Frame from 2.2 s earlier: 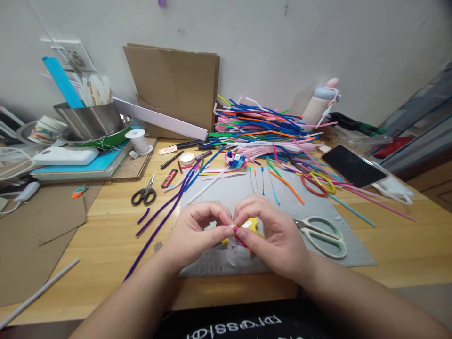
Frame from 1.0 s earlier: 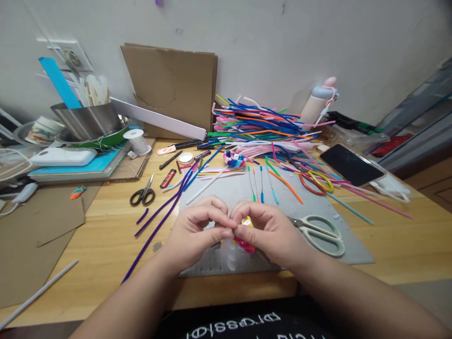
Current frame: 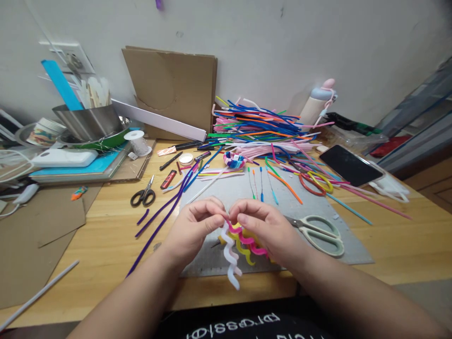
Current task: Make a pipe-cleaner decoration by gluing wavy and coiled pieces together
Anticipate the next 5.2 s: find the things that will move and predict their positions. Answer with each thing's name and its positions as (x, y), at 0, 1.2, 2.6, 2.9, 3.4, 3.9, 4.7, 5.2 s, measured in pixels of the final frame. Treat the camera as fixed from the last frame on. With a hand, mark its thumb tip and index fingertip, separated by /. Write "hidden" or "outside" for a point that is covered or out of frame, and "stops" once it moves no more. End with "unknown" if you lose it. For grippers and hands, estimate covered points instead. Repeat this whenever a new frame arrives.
bundle of wavy pipe cleaners: (239, 247) (220, 216) (230, 236) (231, 237) (230, 234) (227, 213) (221, 217) (221, 216)
left hand: (227, 218)/(226, 221) (206, 201)/(206, 205) (215, 204)/(212, 200) (217, 209)/(217, 205) (216, 206)/(215, 204) (210, 195)/(206, 198) (209, 194)/(204, 197) (209, 196)/(208, 194)
right hand: (234, 216)/(232, 221) (234, 213)/(222, 214) (232, 227)/(227, 221) (232, 218)/(235, 218) (231, 218)/(235, 218) (248, 192)/(243, 194) (230, 217)/(232, 218) (231, 213)/(233, 217)

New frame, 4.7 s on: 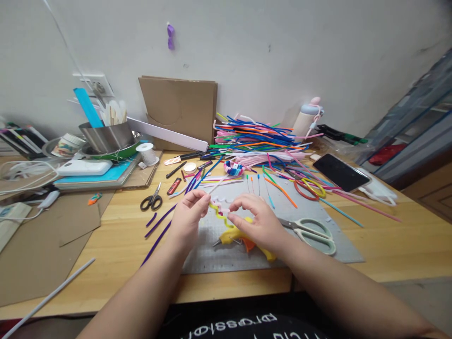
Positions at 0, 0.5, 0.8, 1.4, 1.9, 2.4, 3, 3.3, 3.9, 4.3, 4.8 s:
left hand: (212, 195)/(208, 199) (212, 197)/(211, 196) (209, 196)/(207, 198) (209, 197)/(207, 201) (208, 195)/(209, 194) (215, 194)/(215, 193) (207, 187)/(211, 188) (193, 184)/(190, 192) (200, 220)/(214, 214) (188, 223)/(194, 214) (180, 229)/(182, 229)
right hand: (229, 215)/(232, 216) (231, 212)/(232, 216) (231, 211)/(233, 213) (238, 207)/(237, 206) (254, 187)/(250, 186) (251, 189)/(248, 188) (252, 189)/(248, 188) (252, 189)/(248, 188) (252, 189)/(247, 189) stops

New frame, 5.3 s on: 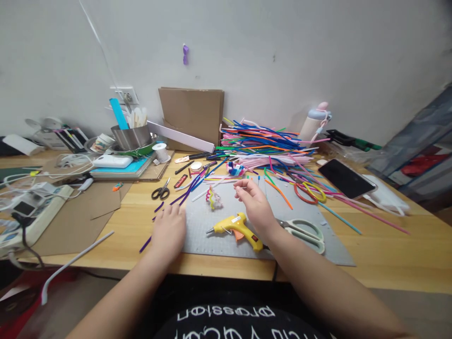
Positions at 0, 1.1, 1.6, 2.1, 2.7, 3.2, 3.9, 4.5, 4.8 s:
bundle of wavy pipe cleaners: (213, 199) (213, 199) (213, 199) (213, 199) (214, 199) (219, 207) (218, 207) (202, 195) (203, 197)
left hand: (183, 218)/(190, 214) (206, 202)/(210, 199) (217, 215)/(226, 205) (209, 204)/(209, 186) (214, 188)/(212, 187) (219, 198)/(219, 195) (215, 190)/(215, 190) (199, 179)/(200, 178) (200, 180)/(200, 179)
right hand: (237, 187)/(236, 186) (230, 193)/(229, 191) (236, 193)/(234, 197) (230, 194)/(233, 205) (255, 179)/(263, 178) (222, 203)/(222, 200) (239, 187)/(237, 184) (247, 195)/(245, 188) (248, 202)/(244, 203)

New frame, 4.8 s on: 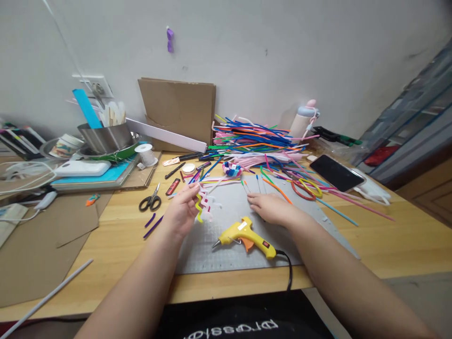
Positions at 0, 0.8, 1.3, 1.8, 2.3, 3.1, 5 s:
bundle of wavy pipe cleaners: (206, 206) (213, 204) (220, 202) stops
yellow hot glue gun: (244, 232) (244, 232) (244, 232) (244, 232) (241, 230) (232, 235) (79, 210)
large pale green scissors: (309, 231) (309, 231) (309, 231) (309, 231) (312, 220) (320, 224) (320, 224)
green-tipped pipe cleaner wire: (246, 192) (249, 216) stops
orange-tipped pipe cleaner wire: (250, 191) (246, 189) (253, 200) stops
left hand: (201, 187)/(201, 186) (207, 188)/(203, 190) (219, 191)/(217, 190) (211, 194)/(209, 187) (276, 271)/(285, 251) (260, 261)/(265, 255) (166, 206)/(168, 200)
right hand: (251, 205)/(246, 206) (245, 199)/(245, 202) (269, 191)/(269, 190) (276, 208)/(273, 200) (306, 223)/(300, 218) (293, 238)/(288, 238) (285, 215)/(279, 216)

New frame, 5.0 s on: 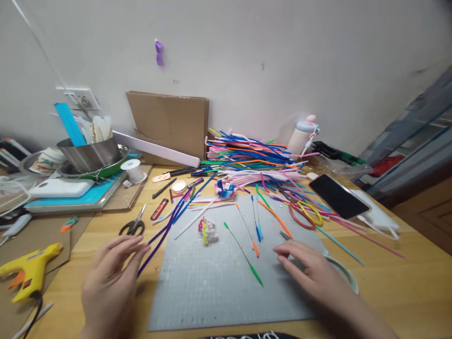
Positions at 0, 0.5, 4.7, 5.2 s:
straight white pipe cleaner: (196, 218) (199, 213) (165, 217) (165, 217)
left hand: (143, 249)/(145, 241) (192, 213)/(193, 215) unknown
right hand: (281, 258)/(275, 257) (248, 251)/(243, 252) (242, 257)/(237, 259) (258, 228)/(253, 230)

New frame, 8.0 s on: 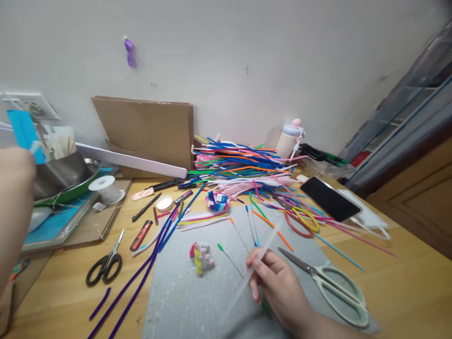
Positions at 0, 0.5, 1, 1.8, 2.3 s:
translucent glue stick: (253, 267) (250, 270) (244, 298) (233, 326) (226, 320)
translucent glue stick: hidden hidden hidden outside (220, 321)
right hand: (253, 259)/(249, 268) (250, 258)/(247, 267) (245, 288)/(230, 298) outside outside

